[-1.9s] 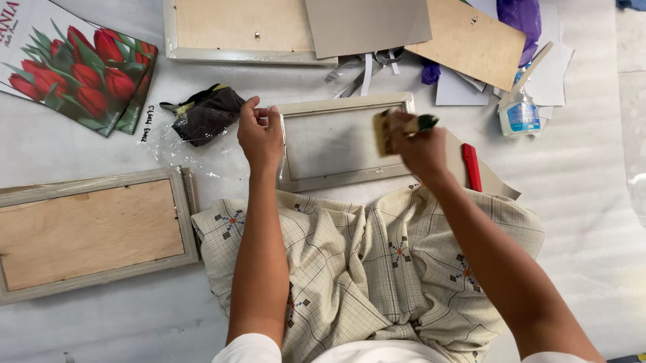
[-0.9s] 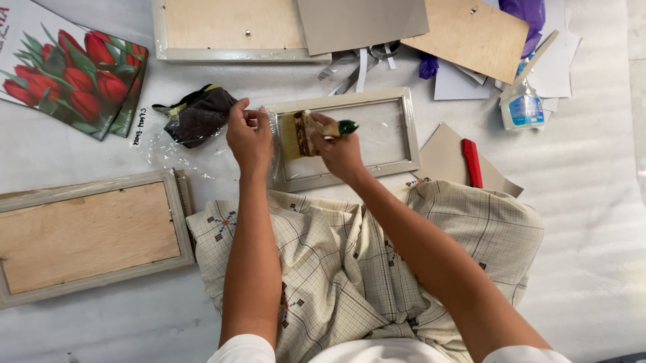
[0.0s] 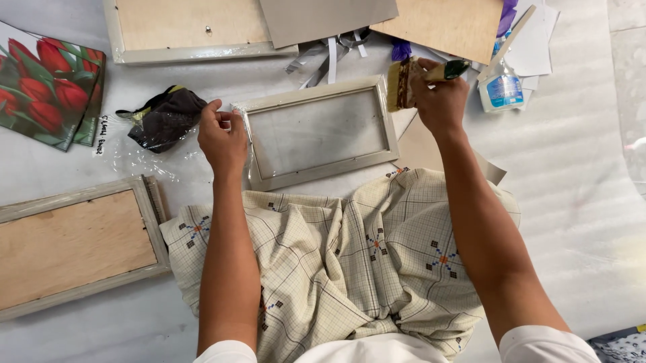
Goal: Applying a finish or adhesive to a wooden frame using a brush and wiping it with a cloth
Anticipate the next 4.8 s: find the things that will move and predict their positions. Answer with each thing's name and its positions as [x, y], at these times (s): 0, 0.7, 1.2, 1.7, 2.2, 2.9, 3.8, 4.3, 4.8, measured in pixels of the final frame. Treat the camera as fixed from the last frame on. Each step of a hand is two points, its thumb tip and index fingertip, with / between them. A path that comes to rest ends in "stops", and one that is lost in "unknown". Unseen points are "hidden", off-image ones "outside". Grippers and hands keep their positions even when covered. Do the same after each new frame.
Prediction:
wide paintbrush with green-tipped handle: [419, 79] [403, 85] [372, 111] [407, 77] [403, 84] [407, 84] [403, 83] [384, 107] [377, 103]
left hand: [236, 113]/[221, 104] [237, 114]/[223, 104] [237, 114]/[223, 105] [236, 114]/[222, 104] [256, 117]/[243, 102] [344, 102]/[330, 83] [231, 128]/[189, 101] [203, 112]/[173, 95] [212, 114]/[187, 99]
right hand: [416, 76]/[420, 65] [401, 83]/[402, 71] [371, 107]/[371, 111] [402, 74]/[406, 63] [402, 80]/[404, 68] [406, 78]/[407, 69] [403, 75]/[402, 67] [381, 101]/[382, 102] [376, 102]/[372, 89]

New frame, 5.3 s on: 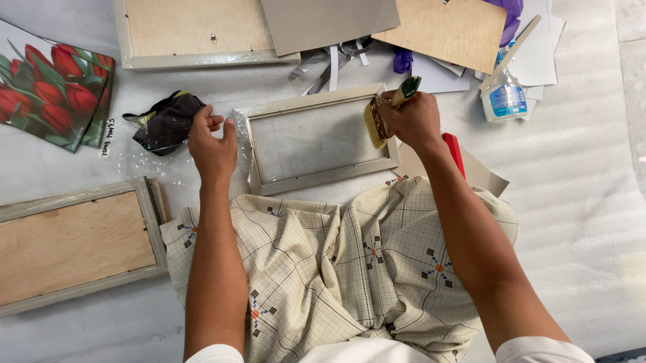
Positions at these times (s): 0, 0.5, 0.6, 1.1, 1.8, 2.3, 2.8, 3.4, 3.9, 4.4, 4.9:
wide paintbrush with green-tipped handle: [387, 111] [387, 111] [388, 111] [308, 149] [346, 142] [343, 143] [311, 154] [312, 119] [397, 118] [403, 109] [386, 116]
right hand: [388, 109]/[383, 95] [389, 111]/[383, 96] [389, 110]/[384, 95] [301, 148]/[295, 133] [340, 141]/[337, 126] [339, 144]/[334, 128] [305, 159]/[300, 140] [301, 118]/[301, 106] [390, 114]/[390, 105] [402, 103]/[402, 93] [383, 109]/[384, 101]

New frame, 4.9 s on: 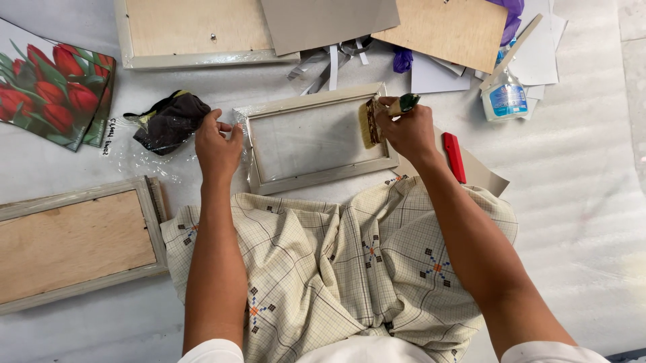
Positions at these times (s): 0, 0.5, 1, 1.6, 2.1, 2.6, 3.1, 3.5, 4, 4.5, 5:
wide paintbrush with green-tipped handle: [384, 116] [382, 116] [381, 117] [381, 117] [381, 116] [380, 117] [380, 117] [379, 118] [377, 118] [370, 118] [377, 120]
right hand: [380, 109]/[381, 101] [379, 110]/[379, 101] [378, 112]/[379, 101] [376, 111]/[377, 102] [377, 111]/[377, 103] [377, 113]/[375, 103] [378, 114]/[375, 105] [376, 115]/[374, 105] [376, 113]/[373, 104] [368, 115]/[365, 104] [373, 114]/[373, 104]

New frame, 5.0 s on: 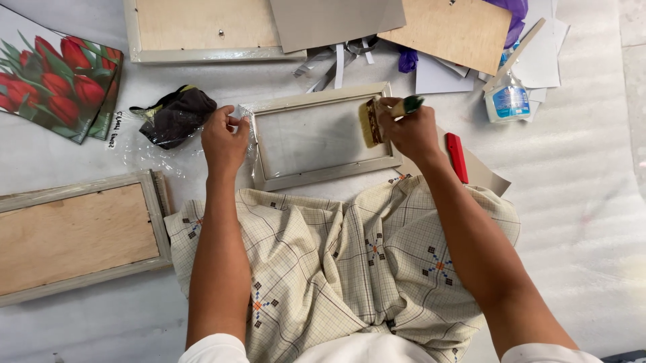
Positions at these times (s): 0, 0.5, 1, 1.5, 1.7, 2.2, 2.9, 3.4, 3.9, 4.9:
wide paintbrush with green-tipped handle: [385, 117] [382, 117] [383, 116] [392, 110] [331, 133] [281, 131] [362, 112] [286, 140] [379, 98] [285, 151]
left hand: [248, 121]/[234, 110] [247, 121]/[234, 111] [247, 121]/[234, 110] [246, 118]/[232, 107] [246, 116]/[232, 105] [246, 115]/[230, 104] [243, 112]/[226, 99] [254, 114]/[237, 102] stops
right hand: [380, 111]/[381, 101] [380, 113]/[377, 102] [381, 114]/[379, 103] [389, 109]/[387, 97] [325, 130]/[322, 119] [275, 127]/[278, 123] [356, 109]/[354, 101] [278, 136]/[278, 128] [368, 85]/[374, 101] [276, 151]/[275, 137]

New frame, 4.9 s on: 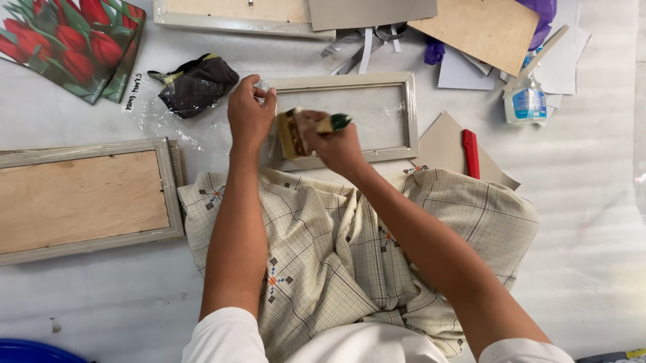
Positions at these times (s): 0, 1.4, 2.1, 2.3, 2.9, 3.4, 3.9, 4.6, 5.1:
wide paintbrush with green-tipped handle: [308, 130] [404, 103] [366, 100] [425, 90] [307, 105] [406, 96] [384, 123] [425, 99] [410, 100]
left hand: [274, 93]/[259, 80] [267, 97]/[254, 77] [262, 93]/[254, 75] [266, 93]/[256, 74] [265, 94]/[253, 74] stops
right hand: [299, 129]/[299, 115] [398, 98]/[394, 87] [361, 95]/[360, 83] [421, 85]/[427, 73] [305, 99]/[305, 90] [393, 94]/[392, 87] [382, 124]/[380, 113] [425, 95]/[425, 87] [414, 96]/[412, 89]

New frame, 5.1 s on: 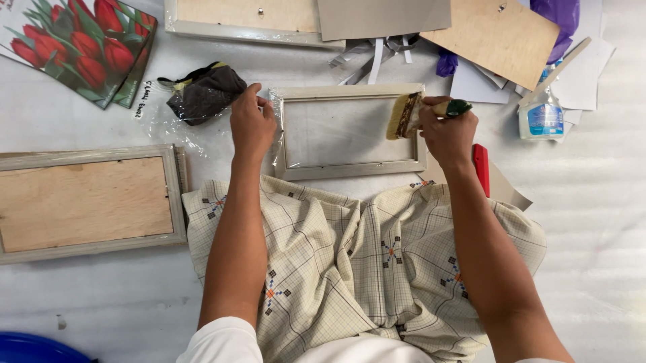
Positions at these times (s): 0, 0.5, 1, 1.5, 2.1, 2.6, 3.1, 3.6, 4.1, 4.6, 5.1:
wide paintbrush with green-tipped handle: [422, 113] [336, 120] [406, 119] [319, 140] [468, 105] [461, 134] stops
left hand: [270, 106]/[261, 88] [271, 107]/[262, 87] [269, 103]/[261, 85] [268, 104]/[259, 84] [267, 105]/[257, 86] [269, 109]/[256, 90] [275, 103]/[264, 84] [275, 110]/[262, 89] [284, 121]/[275, 104] [267, 89]/[250, 62] [286, 105]/[276, 82]
right hand: [427, 110]/[424, 102] [340, 117]/[337, 106] [409, 120]/[402, 111] [319, 142]/[313, 133] [460, 109]/[470, 108] [480, 112]/[507, 84] [490, 223]/[513, 215] [512, 225]/[518, 223] [511, 125]/[511, 120] [404, 137]/[399, 131] [399, 140]/[400, 132]

